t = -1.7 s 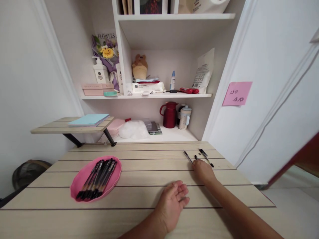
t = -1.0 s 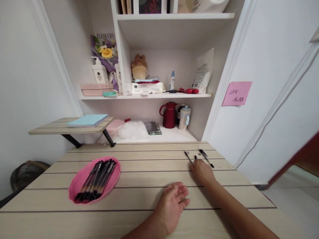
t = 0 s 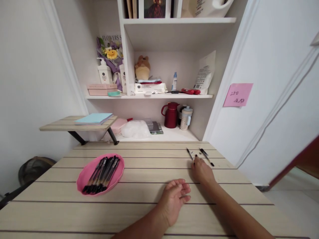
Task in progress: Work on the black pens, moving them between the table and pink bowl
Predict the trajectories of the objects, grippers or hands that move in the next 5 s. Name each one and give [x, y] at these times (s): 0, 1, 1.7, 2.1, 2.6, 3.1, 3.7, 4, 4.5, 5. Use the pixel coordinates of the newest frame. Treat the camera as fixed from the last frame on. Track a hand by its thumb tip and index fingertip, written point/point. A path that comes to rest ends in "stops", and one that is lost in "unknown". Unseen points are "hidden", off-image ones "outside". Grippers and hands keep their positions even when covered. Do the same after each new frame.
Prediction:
black pen: hidden [112, 169] [163, 182] [164, 182] [164, 188] [160, 196] [161, 198] [162, 201] [166, 201] [166, 200]
pen cap: hidden hidden [165, 179] [167, 178] [168, 180] [165, 180] [166, 180] [168, 180] [179, 173] [184, 158]
left hand: [181, 186]/[183, 183] [112, 176]/[109, 177] [165, 186]/[164, 186] [166, 187]/[165, 190] [167, 191]/[165, 194] [166, 187]/[164, 190] [165, 188]/[167, 192] [167, 188]/[165, 192] [170, 192]/[171, 195] [170, 192]/[170, 194]
right hand: [194, 165]/[195, 162] [189, 198]/[192, 203] [166, 167]/[168, 176] [166, 170]/[165, 178] [166, 172]/[168, 181] [166, 173]/[164, 176] [168, 172]/[163, 174] [166, 171]/[164, 178] [182, 163]/[176, 165] [184, 161]/[185, 163]

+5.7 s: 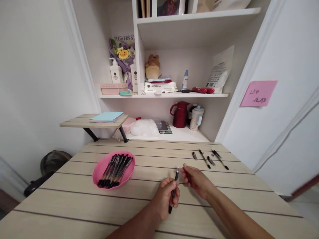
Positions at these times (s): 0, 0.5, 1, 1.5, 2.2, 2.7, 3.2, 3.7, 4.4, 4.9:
black pen: [174, 191] [174, 194] [173, 195] [174, 195] [174, 195] [174, 193] [174, 192] [174, 189] [179, 166] [191, 160]
left hand: [177, 181]/[177, 184] [178, 184]/[176, 186] [176, 181]/[176, 186] [177, 182]/[177, 186] [177, 182]/[178, 186] [176, 181]/[177, 185] [177, 181]/[178, 185] [173, 178]/[173, 180] [168, 173]/[170, 172] [171, 176]/[173, 175]
right hand: [184, 164]/[182, 172] [177, 170]/[179, 177] [179, 170]/[177, 175] [180, 172]/[176, 174] [184, 168]/[180, 168] [193, 158]/[195, 162] [194, 158]/[192, 157] [184, 169]/[184, 173] [185, 176]/[185, 180] [195, 166]/[195, 166]

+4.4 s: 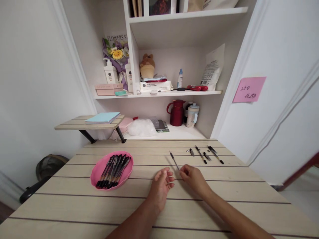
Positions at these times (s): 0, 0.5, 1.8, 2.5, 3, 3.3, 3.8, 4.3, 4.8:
black pen: [176, 164] [188, 157] stops
black pen: hidden hidden hidden [113, 169] [165, 180] [167, 197] [170, 199] [167, 196] [167, 197]
pen cap: hidden hidden hidden hidden [170, 172] [172, 175] [188, 168] [179, 159] [181, 156]
left hand: [165, 171]/[168, 170] [169, 174]/[170, 172] [171, 177]/[171, 174] [123, 170]/[121, 170] [171, 181]/[166, 183] [173, 186]/[173, 194] [175, 188]/[178, 188] [172, 185]/[175, 186] [171, 184]/[176, 185]
right hand: [182, 173]/[182, 177] [192, 162]/[192, 163] [192, 167]/[194, 170] [172, 191]/[175, 197] [166, 170]/[163, 173] [173, 167]/[169, 175] [188, 160]/[185, 165] [177, 161]/[177, 164] [182, 152]/[182, 152]

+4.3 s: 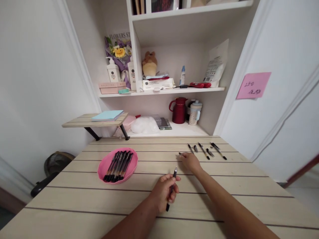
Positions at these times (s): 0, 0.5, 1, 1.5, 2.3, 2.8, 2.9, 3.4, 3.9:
pen cap: [182, 155] [184, 152] [186, 148] stops
left hand: [176, 178]/[179, 179] [175, 178]/[179, 179] [170, 173]/[174, 175] [172, 174]/[175, 178] [173, 173]/[175, 179] stops
right hand: [180, 156]/[180, 159] [185, 148]/[185, 148] [174, 158]/[173, 169] [173, 165]/[174, 174] [175, 165]/[172, 170] [174, 166]/[172, 172] [174, 166]/[172, 172] [175, 166]/[173, 169] [179, 149]/[177, 149]

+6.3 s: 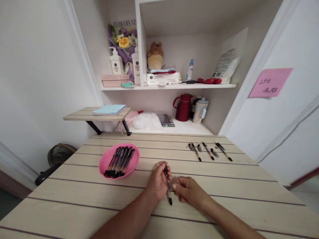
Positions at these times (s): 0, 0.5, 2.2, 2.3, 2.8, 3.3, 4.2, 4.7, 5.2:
black pen: [168, 184] [180, 164] [188, 151] stops
black pen: hidden hidden hidden [125, 159] [168, 173] [171, 181] [169, 183] [168, 182] [166, 181]
pen cap: hidden hidden hidden hidden [175, 160] [181, 165] [181, 147] [179, 149] [182, 150]
left hand: [166, 165]/[166, 165] [164, 162]/[168, 160] [129, 162]/[128, 162] [129, 162]/[128, 162] [172, 172]/[169, 169] [175, 175]/[176, 178] [173, 174]/[176, 177] [172, 171]/[175, 176] [171, 170]/[172, 174]
right hand: [172, 185]/[176, 193] [184, 173]/[185, 178] [178, 183]/[179, 186] [178, 184]/[179, 187] [178, 159]/[175, 164] [182, 157]/[180, 163] [183, 152]/[182, 151] [179, 153]/[179, 155] [176, 160]/[173, 168]

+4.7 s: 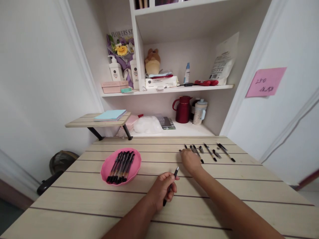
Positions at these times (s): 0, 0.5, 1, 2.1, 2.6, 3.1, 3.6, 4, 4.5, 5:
black pen: [171, 186] [169, 185] [169, 186] [170, 186] [171, 186] [171, 186] [174, 166] [181, 156] stops
left hand: [174, 175]/[178, 179] [173, 174]/[174, 177] [174, 175]/[175, 179] [174, 174]/[176, 177] [174, 174]/[177, 177] [174, 175]/[176, 176] [171, 157]/[173, 159] [172, 142]/[174, 144] [172, 143]/[176, 145] [154, 146]/[159, 150]
right hand: [181, 155]/[181, 157] [178, 163]/[176, 171] [176, 164]/[174, 170] [187, 148]/[186, 151] [182, 150]/[182, 151] [187, 149]/[186, 150] [176, 178]/[179, 182] [186, 166]/[185, 165] [183, 161]/[184, 160] [185, 159]/[186, 160]

